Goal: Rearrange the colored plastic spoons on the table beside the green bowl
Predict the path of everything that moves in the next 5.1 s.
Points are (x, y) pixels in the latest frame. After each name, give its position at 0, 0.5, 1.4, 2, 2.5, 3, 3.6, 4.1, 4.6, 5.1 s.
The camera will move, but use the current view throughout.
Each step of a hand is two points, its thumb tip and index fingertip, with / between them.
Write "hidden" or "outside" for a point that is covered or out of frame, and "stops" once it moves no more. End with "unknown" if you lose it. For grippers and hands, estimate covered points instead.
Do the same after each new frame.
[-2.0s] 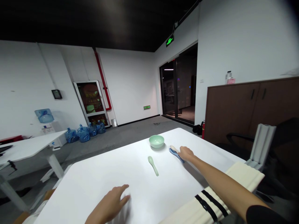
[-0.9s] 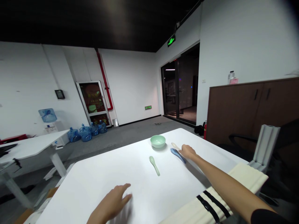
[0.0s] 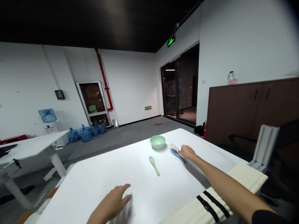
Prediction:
beige plastic spoon: (177, 149) (177, 149) (179, 152) (179, 152) (179, 152) (179, 152) (180, 152) (181, 153) (174, 145) (162, 140)
blue plastic spoon: (178, 156) (178, 156) (178, 156) (178, 155) (174, 156) (169, 160) stops
right hand: (179, 152)/(182, 152) (178, 152)/(182, 152) (182, 156)/(184, 155) (179, 154)/(182, 154) (176, 158)/(176, 155) (171, 162)/(174, 162) (171, 155)/(175, 156) (184, 160)/(185, 156) (176, 149)/(178, 150) (164, 143)/(166, 142)

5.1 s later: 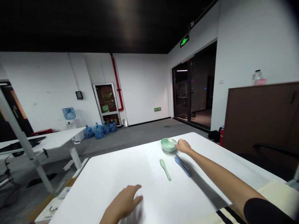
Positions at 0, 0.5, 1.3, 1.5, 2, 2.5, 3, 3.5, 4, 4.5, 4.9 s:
beige plastic spoon: (175, 142) (170, 146) (174, 148) (174, 148) (175, 147) (170, 146) (166, 150) (167, 166) (169, 168) stops
green plastic spoon: (165, 169) (165, 169) (165, 169) (165, 169) (165, 169) (165, 169) (165, 169) (165, 169) (164, 168) (166, 159) (190, 156)
right hand: (176, 146)/(179, 146) (171, 146)/(173, 146) (183, 157)/(185, 149) (183, 158)/(185, 150) (177, 149)/(180, 150) (170, 147)/(172, 144) (170, 155)/(174, 160) (173, 173)/(175, 176) (167, 167)/(170, 168) (170, 163)/(174, 166) (194, 159)/(195, 160)

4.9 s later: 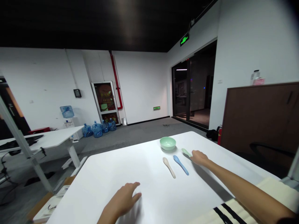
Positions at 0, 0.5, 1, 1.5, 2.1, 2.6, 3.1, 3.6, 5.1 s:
beige plastic spoon: (169, 167) (169, 167) (169, 167) (169, 167) (166, 165) (169, 143) (170, 145) (172, 146) hidden
green plastic spoon: (189, 155) (191, 156) (193, 157) stops
right hand: (192, 158)/(194, 158) (194, 161)/(196, 160) (179, 156)/(181, 151) (175, 164)/(178, 164) (169, 169)/(172, 169) (169, 142)/(172, 143) unknown

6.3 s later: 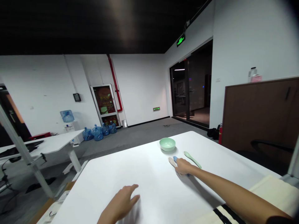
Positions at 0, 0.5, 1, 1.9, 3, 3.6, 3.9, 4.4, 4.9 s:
beige plastic spoon: (173, 164) (174, 167) (174, 167) (174, 167) (174, 167) (174, 167) (174, 167) (174, 165) (168, 144)
blue plastic spoon: (176, 159) (181, 165) (174, 161) (162, 170) stops
right hand: (178, 170)/(179, 168) (179, 163)/(182, 161) (175, 164)/(177, 165) (163, 172)/(165, 172) (178, 159)/(179, 151) (175, 156)/(176, 154) (173, 166)/(179, 166) (178, 172)/(179, 170) (172, 147)/(175, 150)

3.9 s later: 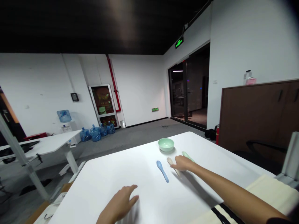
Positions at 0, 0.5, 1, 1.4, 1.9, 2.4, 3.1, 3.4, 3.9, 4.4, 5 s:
beige plastic spoon: (172, 164) (173, 164) (167, 144) (166, 142) (164, 145) (165, 146) (169, 148) (169, 148) (169, 148) (169, 148) (166, 146)
right hand: (171, 166)/(178, 166) (176, 172)/(178, 169) (171, 147)/(174, 149) (171, 142)/(172, 145) (166, 145)/(168, 146) (167, 146)/(169, 147) (173, 157)/(174, 150) (175, 164)/(176, 155) (176, 163)/(176, 155) (175, 156)/(176, 153) (167, 143)/(170, 142)

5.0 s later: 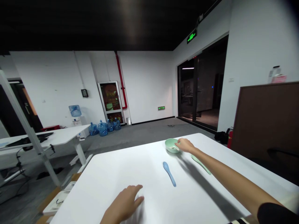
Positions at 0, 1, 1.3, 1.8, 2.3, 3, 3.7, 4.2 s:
beige plastic spoon: (175, 147) (177, 145) (178, 144) (191, 150) (191, 161) (193, 164) (195, 166) (195, 166)

